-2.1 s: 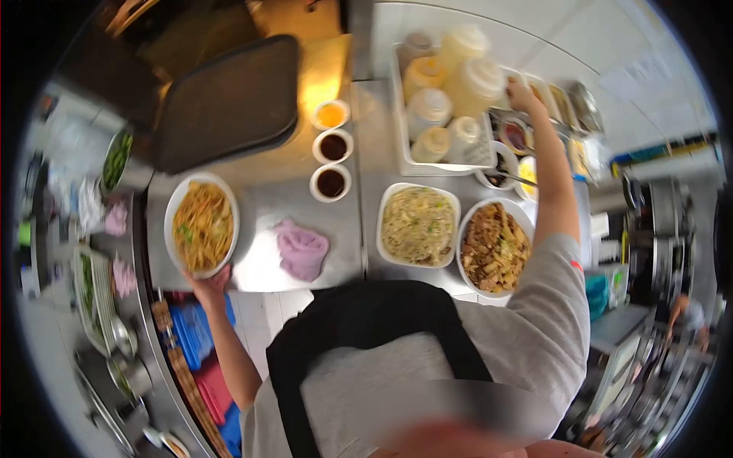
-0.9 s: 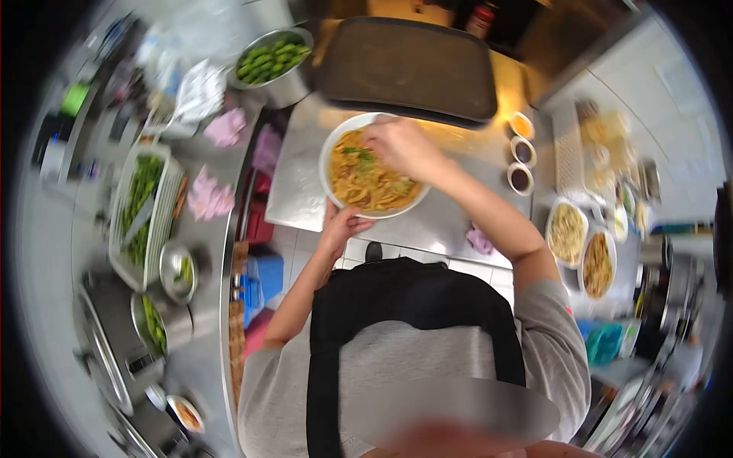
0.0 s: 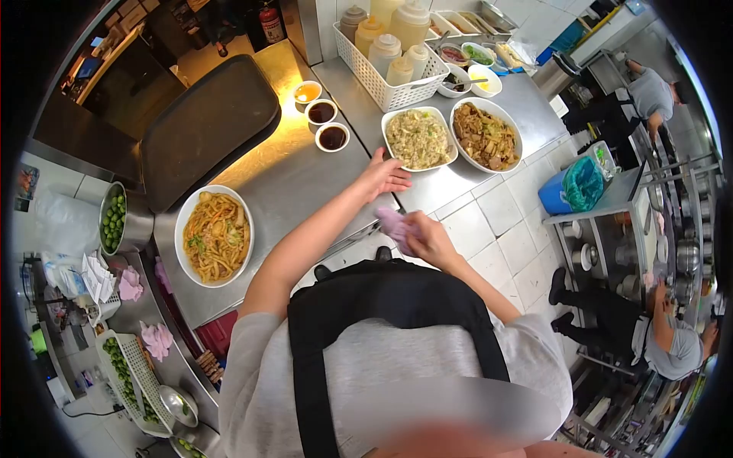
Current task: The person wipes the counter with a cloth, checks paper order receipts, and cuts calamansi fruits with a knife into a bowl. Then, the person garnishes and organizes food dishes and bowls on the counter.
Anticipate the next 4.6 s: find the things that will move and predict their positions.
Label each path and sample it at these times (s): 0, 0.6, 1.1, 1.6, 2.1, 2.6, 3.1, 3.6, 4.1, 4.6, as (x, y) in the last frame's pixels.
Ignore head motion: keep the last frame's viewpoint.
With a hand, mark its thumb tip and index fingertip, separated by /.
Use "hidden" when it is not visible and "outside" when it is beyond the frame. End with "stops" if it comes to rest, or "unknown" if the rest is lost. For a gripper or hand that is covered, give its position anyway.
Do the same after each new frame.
round white bowl of fried noodles: (214, 236) (214, 236) (214, 236) (214, 236) (211, 238) (214, 238) (211, 237) (206, 150) (209, 128) (209, 128)
square white dish of fried rice: (419, 139) (294, 140) (160, 183) stops
oval white dish of stir-fried meat: (486, 135) (486, 135) (486, 135) (486, 136) (384, 145) (159, 119) (155, 133) stops
pink wiping cloth: (396, 228) (375, 203) (301, 211) (301, 211) (301, 211) (301, 211) (301, 211) (298, 217) (290, 212) (290, 212)
left hand: (398, 160)/(390, 149) (271, 178)/(277, 160) (154, 205)/(159, 198) (146, 235)/(149, 228) (194, 281)/(194, 270) (215, 284)/(203, 269) (213, 283)/(202, 267) (198, 193)/(197, 180) (196, 165)/(194, 162) (216, 208)/(193, 206)
right hand: (410, 233)/(408, 220) (387, 212)/(381, 200) (339, 193)/(347, 167) (492, 163)/(482, 163) (429, 174)/(420, 160) (178, 122)/(180, 118) (172, 138)/(185, 126) (298, 225)/(291, 206) (320, 196)/(322, 165) (487, 159)/(489, 157)

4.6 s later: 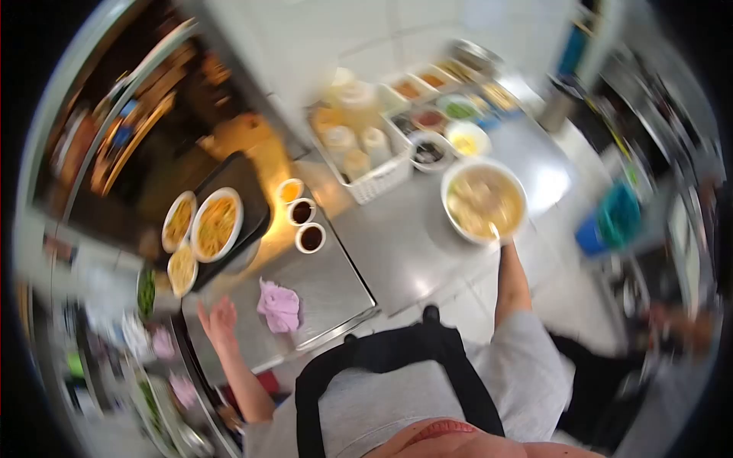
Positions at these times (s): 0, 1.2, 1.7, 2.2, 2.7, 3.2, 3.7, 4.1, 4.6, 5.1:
round white plate: hidden hidden hidden (430, 279) (385, 248) (378, 251) stops
white paper napkin: hidden hidden hidden (87, 155) (218, 232) (320, 299) (362, 315) (366, 330) (386, 303) (379, 265)

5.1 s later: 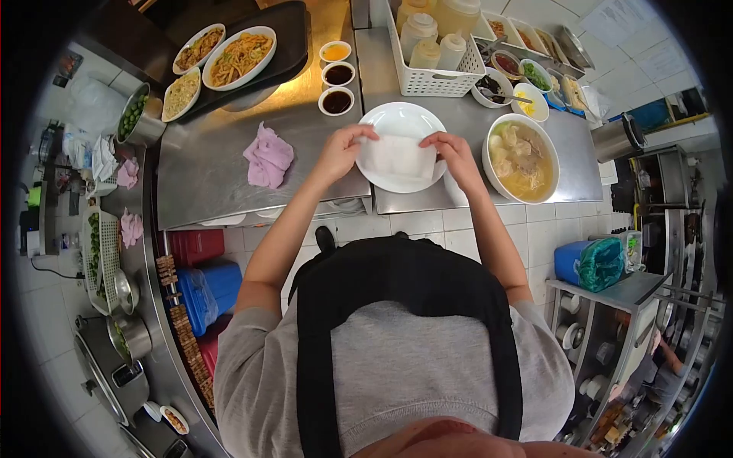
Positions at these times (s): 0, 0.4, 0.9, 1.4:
white bowl of wonton soup: (521, 159) (521, 159) (522, 159) (494, 140)
white paper napkin: (400, 157) (415, 148) (399, 142) hidden
left hand: (364, 149)/(379, 139) (411, 158)/(428, 142) (488, 171)/(499, 120) (454, 162)/(460, 97)
right hand: (438, 148)/(425, 148) (514, 184)/(509, 166) (531, 207)/(552, 163) (513, 194)/(527, 140)

